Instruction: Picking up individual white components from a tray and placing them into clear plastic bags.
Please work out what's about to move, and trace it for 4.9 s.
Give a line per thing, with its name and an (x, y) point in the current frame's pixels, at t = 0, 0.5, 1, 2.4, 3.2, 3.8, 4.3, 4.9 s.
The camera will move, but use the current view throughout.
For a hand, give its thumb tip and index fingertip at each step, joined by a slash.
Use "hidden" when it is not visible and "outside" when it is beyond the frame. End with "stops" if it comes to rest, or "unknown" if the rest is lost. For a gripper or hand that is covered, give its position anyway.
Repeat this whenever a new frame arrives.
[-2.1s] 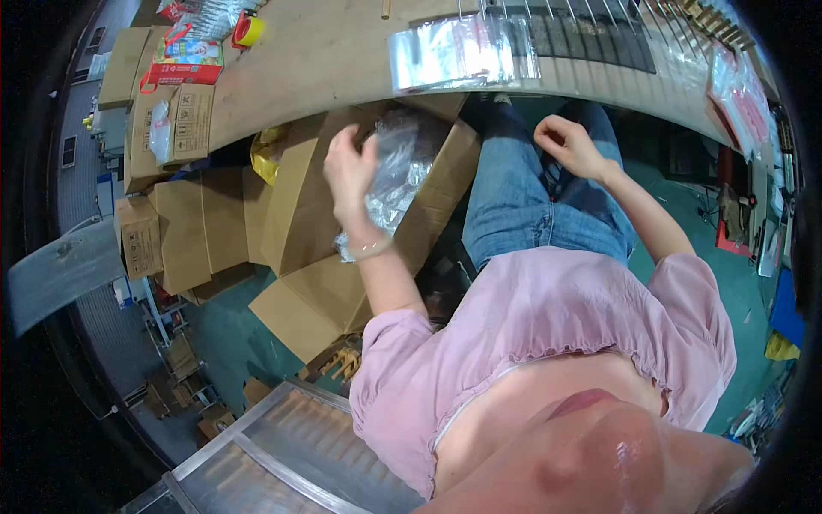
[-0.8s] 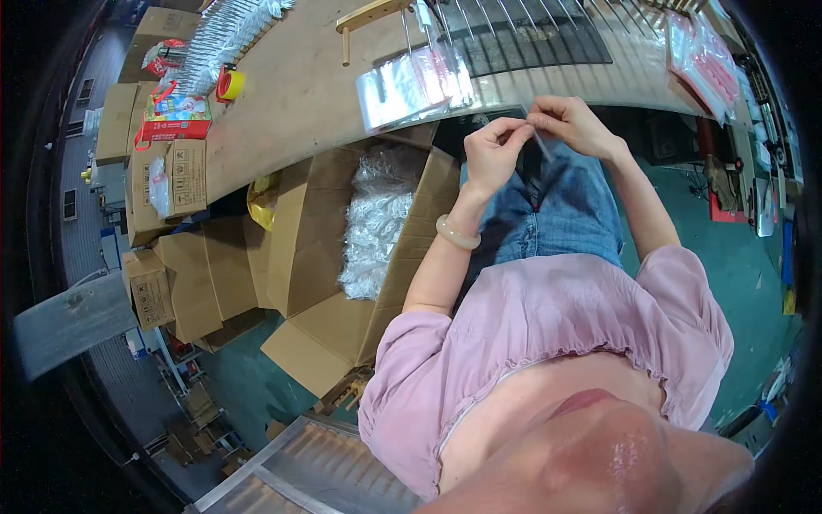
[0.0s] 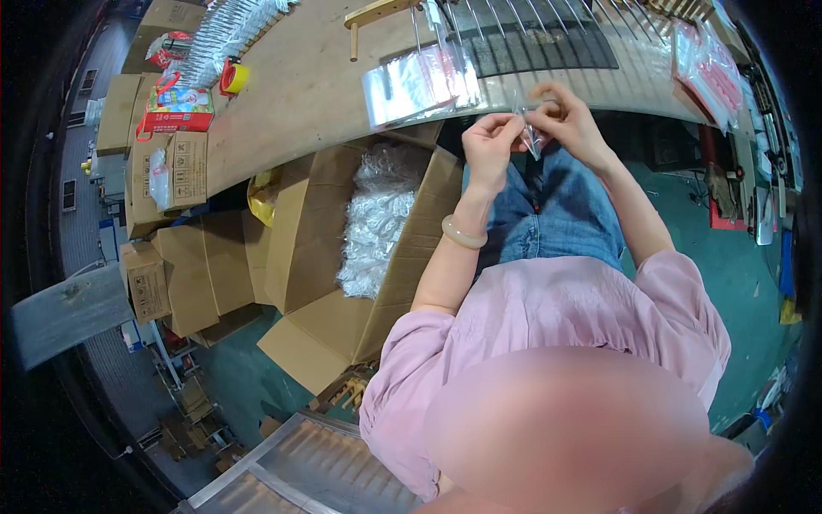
wooden rack with bare metal prongs: (520, 18) (520, 18) (520, 18) outside hidden hidden hidden hidden
clear zip bag: (527, 128) (455, 139) (414, 181) (347, 158) hidden hidden (333, 71) (333, 71)
bunch of white components: (434, 13) (434, 13) (436, 27) (352, 171) hidden hidden (329, 79) (329, 79)
left hand: (520, 120)/(521, 122) (440, 141)/(436, 139) (409, 182)/(406, 179) (329, 153)/(331, 149) (426, 59)/(409, 50) (448, 48)/(434, 30) (429, 80)/(411, 59) outside
right hand: (532, 108)/(530, 110) (475, 61)/(477, 34) (428, 33)/(433, 23) (387, 33)/(382, 32) (735, 166)/(767, 159) unknown

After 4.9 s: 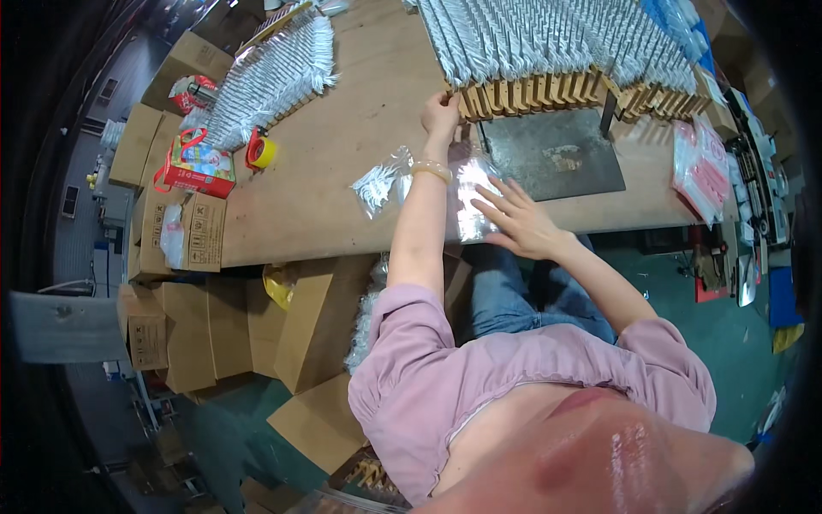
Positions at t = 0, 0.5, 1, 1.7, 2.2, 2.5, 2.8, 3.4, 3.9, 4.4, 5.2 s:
wooden rack loaded with white components: (443, 54) (417, 40) (264, 149) (573, 195) (590, 164) (570, 155) (560, 145) (541, 131) (535, 129) stops
clear zip bag: (383, 181) (383, 181) (383, 181) (383, 181) (383, 181) (383, 181) (383, 181) (383, 181) (383, 181) (381, 175) (510, 327)
bunch of white components: (374, 189) (374, 189) (374, 189) (374, 189) (374, 189) (374, 189) (374, 189) (374, 189) (374, 189) (382, 175) (525, 338)
bunch of white components: hidden hidden hidden hidden hidden hidden hidden hidden hidden (628, 125) (660, 183)
left hand: (457, 95)/(448, 94) (387, 70)/(392, 83) (197, 232)/(217, 241) (356, 188)/(369, 196) (499, 188)/(511, 195) (486, 198)/(497, 196) (471, 182)/(484, 182) (461, 177)/(473, 178) (410, 175)/(406, 168) (362, 185)/(353, 181) (434, 285)/(434, 278)
right hand: (489, 230)/(482, 202) (471, 230)/(474, 196) (459, 179)/(450, 145) (662, 145)/(668, 141) (666, 166)/(671, 167) (656, 162)/(659, 165) (652, 150)/(656, 153) (635, 138)/(642, 139) (638, 164)/(649, 146) (623, 121)/(637, 103) (649, 186)/(654, 169)

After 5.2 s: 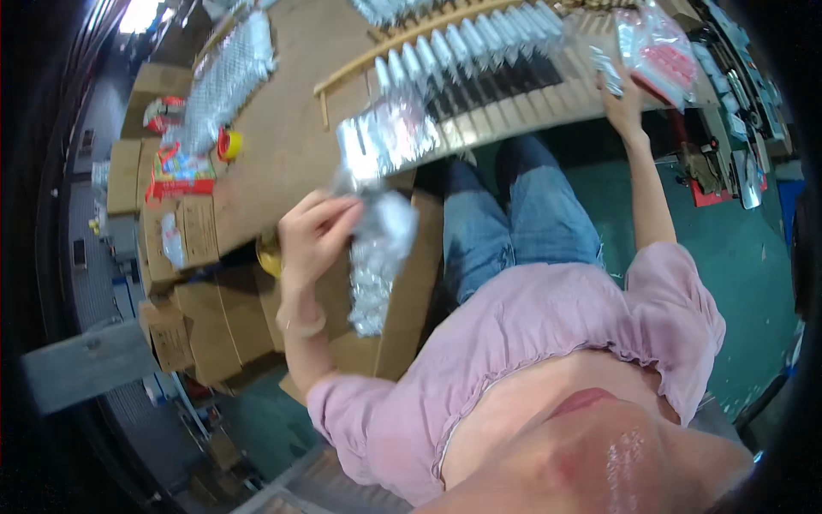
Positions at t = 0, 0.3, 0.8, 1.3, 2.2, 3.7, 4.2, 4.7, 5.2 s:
clear zip bag: (379, 221) (482, 205) (490, 208) (486, 216) (457, 224) (449, 231) (368, 246) hidden hidden
bunch of white components: (392, 229) hidden hidden hidden (458, 226) hidden (377, 253) hidden hidden
bunch of white components: (608, 72) (521, 166) (507, 186) (501, 196) (483, 198) hidden (383, 248) hidden hidden
clear zip bag: hidden hidden hidden hidden hidden hidden hidden (425, 117) (497, 129)
left hand: (353, 209)/(351, 202) (487, 211)/(495, 206) (494, 209)/(505, 206) (486, 213)/(496, 209) (469, 216)/(471, 213) (465, 212)/(466, 209) (346, 245)/(344, 246) (479, 110)/(445, 89) (512, 172)/(520, 161)
right hand: (595, 77)/(597, 58) (524, 173)/(512, 161) (524, 183)/(514, 178) (525, 179)/(520, 179) (518, 186)/(504, 184) (477, 212)/(477, 206) (502, 180)/(504, 177) (500, 197)/(502, 195) (530, 134)/(524, 141)

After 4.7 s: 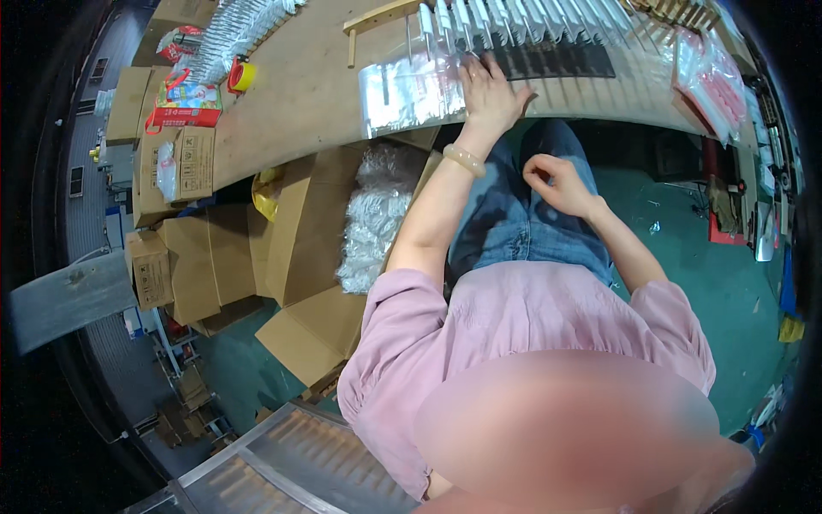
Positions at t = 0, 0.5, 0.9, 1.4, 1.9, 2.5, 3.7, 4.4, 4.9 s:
clear zip bag: (462, 77) (538, 107) (559, 120) (570, 129) (557, 140) (550, 165) (556, 165) (556, 168) (536, 154)
bunch of white components: hidden hidden hidden (620, 26) (620, 26) (609, 11) (562, 164) (554, 173) (535, 158)
left hand: (521, 83)/(489, 53) (546, 154)/(557, 146) (582, 161)/(581, 152) (580, 142)/(582, 142) (538, 136)/(536, 133) (528, 162)/(528, 157) (545, 153)/(545, 149) (537, 153)/(538, 148) (514, 169)/(515, 159)
right hand: (528, 178)/(529, 176) (570, 121)/(562, 126) (584, 145)/(585, 154) (596, 138)/(592, 145) (606, 80)/(626, 58) (584, 6)/(602, 2) (570, 177)/(554, 150) (575, 175)/(560, 157) (573, 159)/(562, 155)

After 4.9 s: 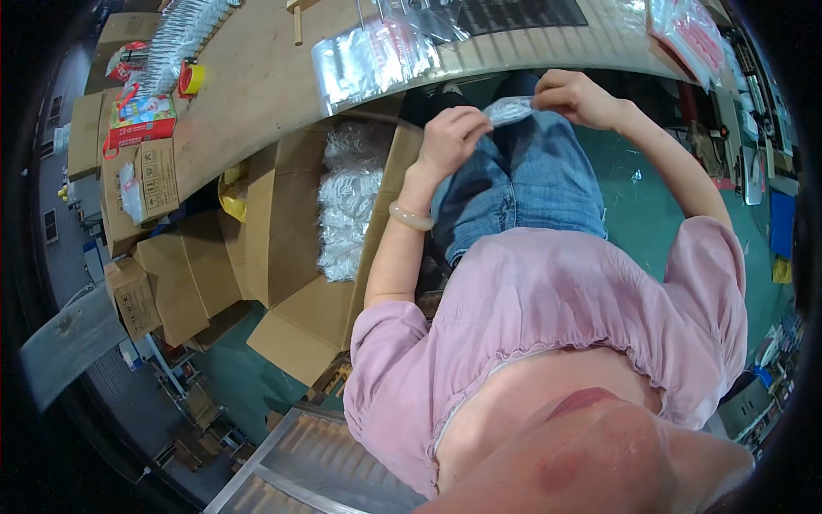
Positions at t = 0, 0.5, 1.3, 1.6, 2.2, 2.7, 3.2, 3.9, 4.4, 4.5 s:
clear zip bag: (510, 111) (477, 122) (457, 157) hidden hidden hidden hidden hidden hidden hidden
bunch of white components: (510, 113) (477, 126) (458, 165) hidden hidden hidden hidden hidden hidden hidden
clear zip bag: hidden hidden hidden hidden (489, 64) (513, 97) (527, 136) (542, 112) (534, 102) (535, 89)
left hand: (487, 129)/(488, 118) (449, 116)/(447, 106) (429, 152)/(432, 154) (336, 134)/(325, 134) (491, 84)/(495, 81) (509, 135)/(512, 139) (513, 154)/(509, 161) (552, 129)/(538, 116) (529, 108)/(529, 109) (527, 106)/(527, 107)
right hand: (549, 112)/(537, 109) (515, 111)/(516, 107) (482, 146)/(485, 141) (517, 124)/(519, 123) (543, 84)/(538, 100) (534, 90)/(537, 112) (518, 104)/(522, 122) (539, 118)/(549, 125) (543, 100)/(542, 102) (540, 110)/(544, 99)

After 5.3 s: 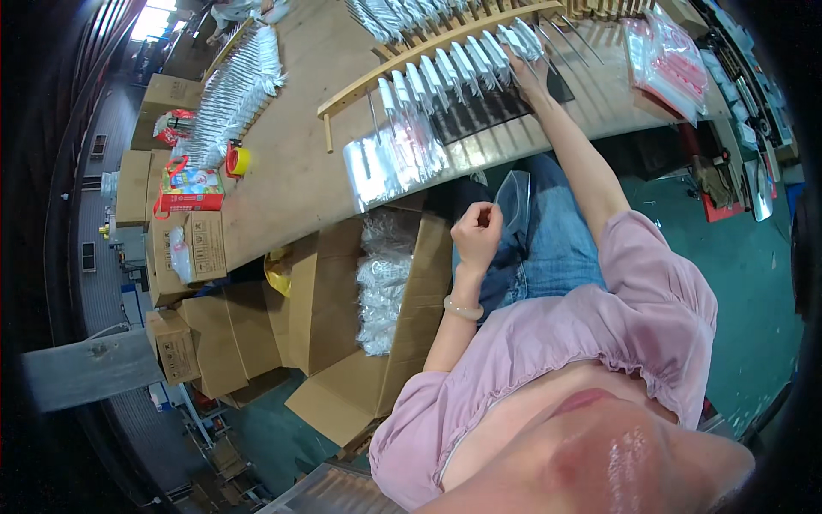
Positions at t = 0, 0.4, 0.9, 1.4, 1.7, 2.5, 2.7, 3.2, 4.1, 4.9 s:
clear zip bag: (512, 206) (513, 185) (529, 195) (536, 191) (530, 203) (482, 204) (476, 217) (488, 244) hidden hidden
bunch of white components: (521, 41) (568, 112) (538, 185) (536, 193) (530, 204) (481, 209) (475, 222) (489, 248) hidden hidden
clear zip bag: hidden hidden hidden hidden hidden hidden hidden hidden (384, 159) (495, 199)
left hand: (493, 207)/(492, 206) (500, 186)/(499, 181) (519, 188)/(519, 185) (519, 183)/(517, 179) (518, 219)/(515, 209) (454, 215)/(453, 212) (447, 222)/(446, 217) (478, 232)/(480, 232) (400, 164)/(392, 159) (500, 206)/(492, 198)
right hand: (501, 45)/(511, 31) (555, 131)/(555, 114) (549, 199)/(527, 181) (562, 191)/(537, 171) (567, 186)/(547, 183) (511, 187)/(511, 185) (506, 200)/(506, 198) (487, 234)/(487, 228) (486, 228)/(489, 228) (496, 202)/(498, 203)

